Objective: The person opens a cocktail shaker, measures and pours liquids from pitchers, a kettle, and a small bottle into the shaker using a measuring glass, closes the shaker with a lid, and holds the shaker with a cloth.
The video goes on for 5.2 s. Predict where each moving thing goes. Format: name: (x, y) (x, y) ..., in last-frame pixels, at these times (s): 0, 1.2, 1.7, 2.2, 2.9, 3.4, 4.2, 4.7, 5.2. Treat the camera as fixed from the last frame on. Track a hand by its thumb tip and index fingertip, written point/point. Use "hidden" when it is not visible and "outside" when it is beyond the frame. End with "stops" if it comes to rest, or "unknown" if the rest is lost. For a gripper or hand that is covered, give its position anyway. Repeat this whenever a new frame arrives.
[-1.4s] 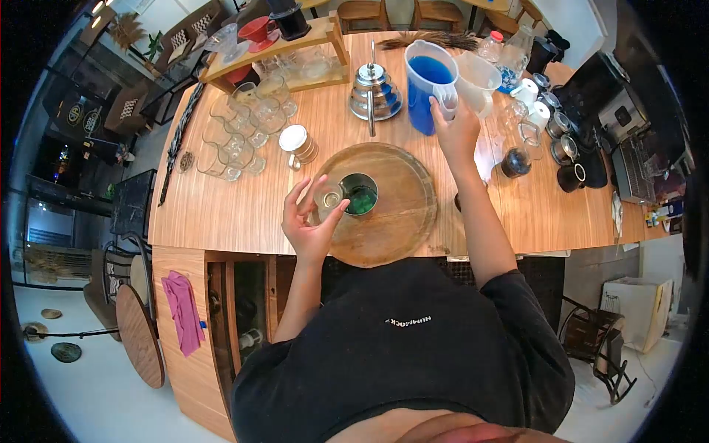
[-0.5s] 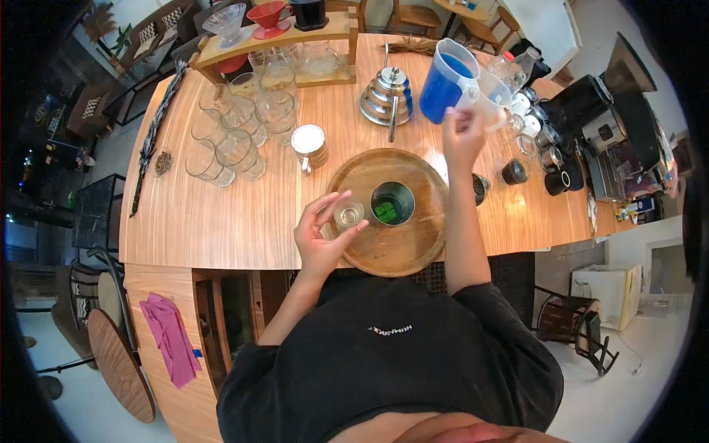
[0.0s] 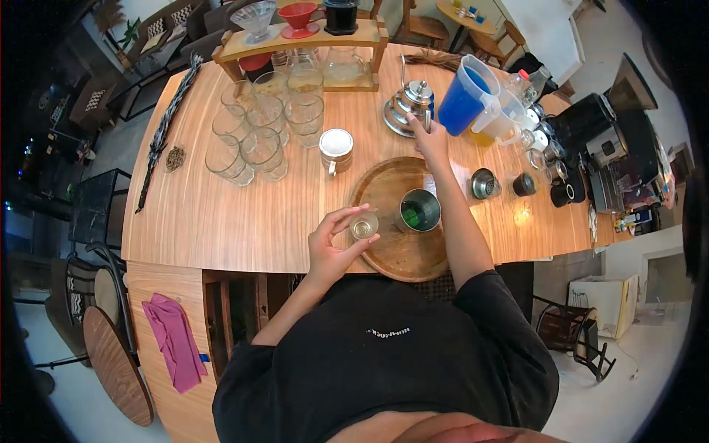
steel gooseneck kettle: (410, 110) (503, 165) (514, 241) (514, 249) (516, 250) (516, 248) (513, 240) stops
small measuring shot glass: (363, 226) (399, 204) (439, 196) (434, 199) (430, 200) (432, 197) (429, 192) stops
left hand: (374, 240)/(356, 207) (410, 215)/(384, 177) (449, 209)/(430, 168) (436, 212)/(429, 172) (437, 213)/(427, 173) (438, 212)/(427, 172) (431, 205)/(428, 164) (426, 202)/(442, 169) (424, 199)/(442, 169)
right hand: (408, 118)/(409, 132) (549, 185)/(549, 210) (554, 252)/(567, 272) (550, 255)/(570, 273) (551, 253)/(572, 272) (552, 252)/(572, 270) (550, 249)/(562, 269) (557, 250)/(563, 270) (558, 251)/(565, 271)

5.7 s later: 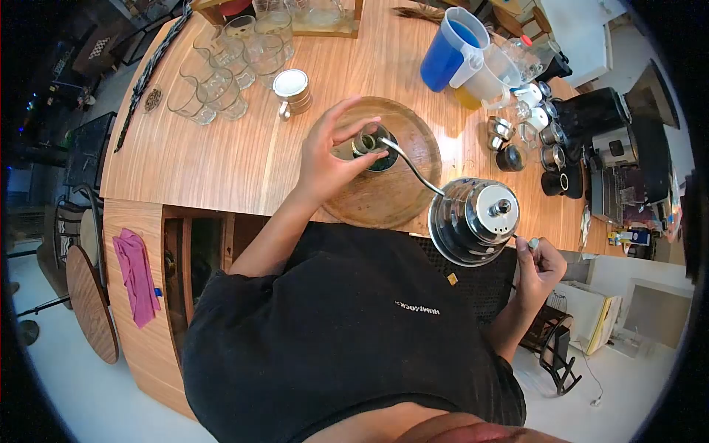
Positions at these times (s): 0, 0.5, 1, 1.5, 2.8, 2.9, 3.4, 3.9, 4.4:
steel gooseneck kettle: (473, 221) (474, 225) (473, 224) (476, 217) (492, 177) (493, 156) (429, 77) (402, 55) (400, 52)
small measuring shot glass: (368, 141) (364, 146) (364, 145) (366, 142) (373, 140) (372, 139) (299, 135) (268, 174) (277, 169)
left hand: (380, 156)/(356, 98) (378, 161)/(356, 103) (380, 162)/(354, 103) (380, 157)/(352, 98) (370, 142)/(405, 131) (367, 145)/(393, 115) (323, 148)/(281, 109) (288, 177)/(243, 151) (294, 178)/(255, 146)
right hand: (519, 237)/(536, 267) (519, 237)/(534, 265) (520, 235)/(534, 263) (523, 231)/(534, 259) (535, 214)/(529, 241) (536, 195)/(531, 225) (454, 94)/(449, 119) (415, 64)/(410, 77) (405, 56)/(401, 66)

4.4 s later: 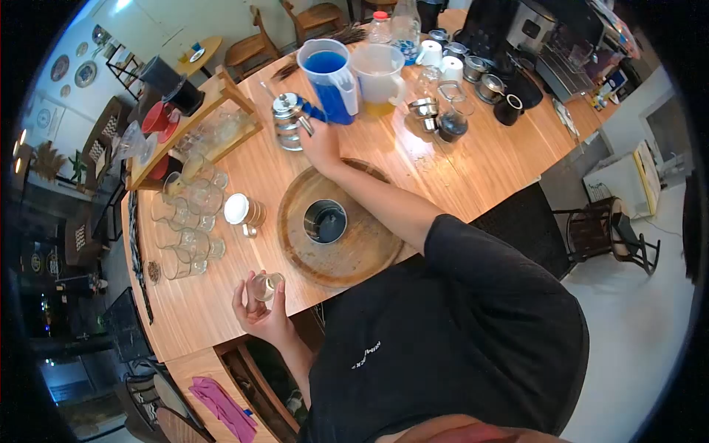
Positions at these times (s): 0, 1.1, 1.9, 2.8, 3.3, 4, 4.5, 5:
small measuring shot glass: (265, 286) (412, 190) (417, 177) (429, 183) stops
small glass carafe of dark liquid: (452, 120) (449, 119) (451, 132) (449, 154) (451, 152) stops
left hand: (280, 284)/(239, 279) (425, 200)/(400, 166) (428, 184)/(409, 162) (443, 192)/(424, 166) stops
right hand: (299, 122)/(304, 131) (448, 132)/(467, 110) (446, 143)/(453, 112) (463, 168)/(451, 137) (465, 165)/(450, 138) (464, 161)/(447, 141) stops

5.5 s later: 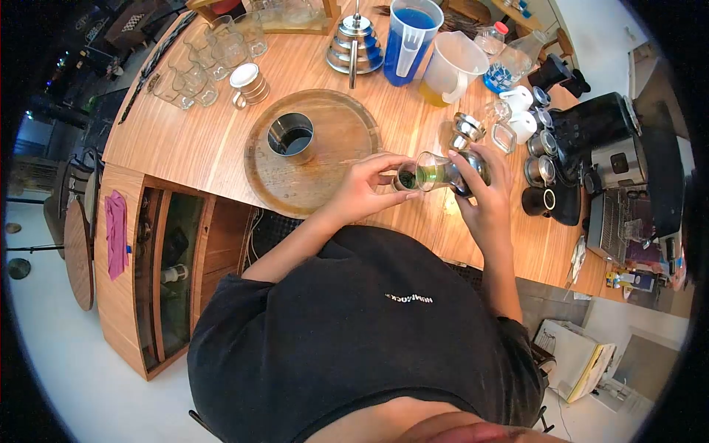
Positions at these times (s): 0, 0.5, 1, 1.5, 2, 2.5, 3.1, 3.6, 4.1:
small measuring shot glass: (407, 177) (404, 176) (326, 144) (266, 131) (272, 130) (283, 133) (283, 133) (285, 123) (365, 145)
small glass carafe of dark liquid: (454, 173) (446, 173) (442, 180) (457, 178) (463, 181) (479, 186) (490, 186) (467, 163) (472, 154)
left hand: (412, 196)/(414, 160) (410, 197)/(412, 161) (338, 166)/(329, 122) (270, 141)/(269, 108) (267, 138)/(286, 110) (276, 130)/(295, 122) (278, 129)/(298, 121) (275, 110)/(297, 96) (375, 170)/(385, 122)
right hand: (457, 190)/(453, 155) (449, 193)/(452, 156) (419, 194)/(446, 164) (431, 190)/(459, 164) (438, 189)/(466, 168) (454, 192)/(481, 176) (467, 189)/(501, 175) (444, 174)/(474, 151) (468, 202)/(508, 174)

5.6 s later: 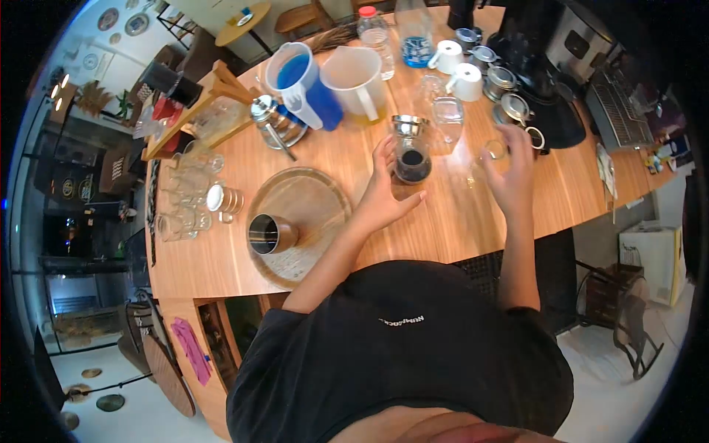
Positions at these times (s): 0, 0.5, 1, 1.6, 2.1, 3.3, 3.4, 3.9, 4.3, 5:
steel cocktail shaker cup: (271, 234) (271, 234) (271, 234) (271, 234) (271, 234) (271, 234) (271, 234) (271, 234) (272, 233) (248, 284)
steel cocktail shaker lid: (410, 127) (410, 127) (410, 132) (396, 142) (246, 221) (275, 262) (284, 264) (326, 294) (337, 304) (290, 279)
small glass carafe of dark liquid: (412, 159) (436, 166) stops
clear square-based drinking glass: (448, 117) (447, 112) (517, 73) (485, 203) (388, 238) (275, 246) (281, 236) stops
left hand: (422, 191)/(388, 136) (441, 187)/(425, 145) (396, 163)/(384, 120) (399, 166)/(381, 128) (276, 249)/(212, 235) (264, 301)/(225, 281) (266, 304)/(230, 284) (275, 267)/(237, 218) (284, 253)/(266, 217) (268, 306)/(240, 265)
right hand: (488, 152)/(504, 123) (449, 132)/(444, 92) (523, 87)/(535, 70) (511, 230)/(471, 177) (381, 279)/(374, 216) (247, 313)/(257, 259) (251, 305)/(274, 254) (288, 333)/(310, 289) (298, 328)/(325, 299) (244, 319)/(247, 284)

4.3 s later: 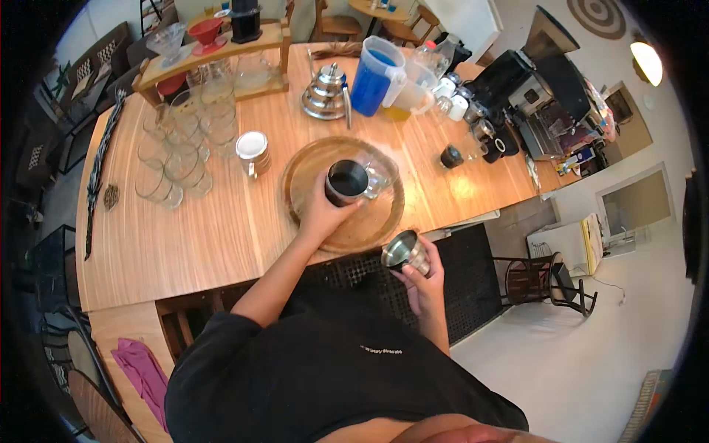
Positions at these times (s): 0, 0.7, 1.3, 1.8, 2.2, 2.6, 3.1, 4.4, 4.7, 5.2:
steel cocktail shaker cup: (346, 183) (368, 214) (383, 241) (385, 248) (380, 247) (364, 245) (367, 256) (393, 257) (355, 248) (327, 248)
steel cocktail shaker lid: (405, 254) (412, 210) (413, 219) (412, 222) (407, 222) (387, 222) (385, 242) (409, 223) (353, 215) (328, 216)
left hand: (362, 202)/(334, 168) (388, 239)/(360, 192) (403, 258)/(378, 206) (403, 262)/(377, 210) (400, 261)/(369, 210) (396, 261)/(362, 211) (393, 270)/(363, 213) (414, 280)/(383, 210) (384, 265)/(330, 207) (358, 260)/(313, 220)
right hand: (404, 267)/(416, 237) (400, 239)/(425, 186) (398, 254)/(395, 203) (397, 254)/(388, 211) (384, 253)/(381, 208) (364, 257)/(382, 182) (372, 262)/(348, 193) (407, 251)/(401, 194) (399, 210)/(401, 184) (371, 189)/(398, 151)

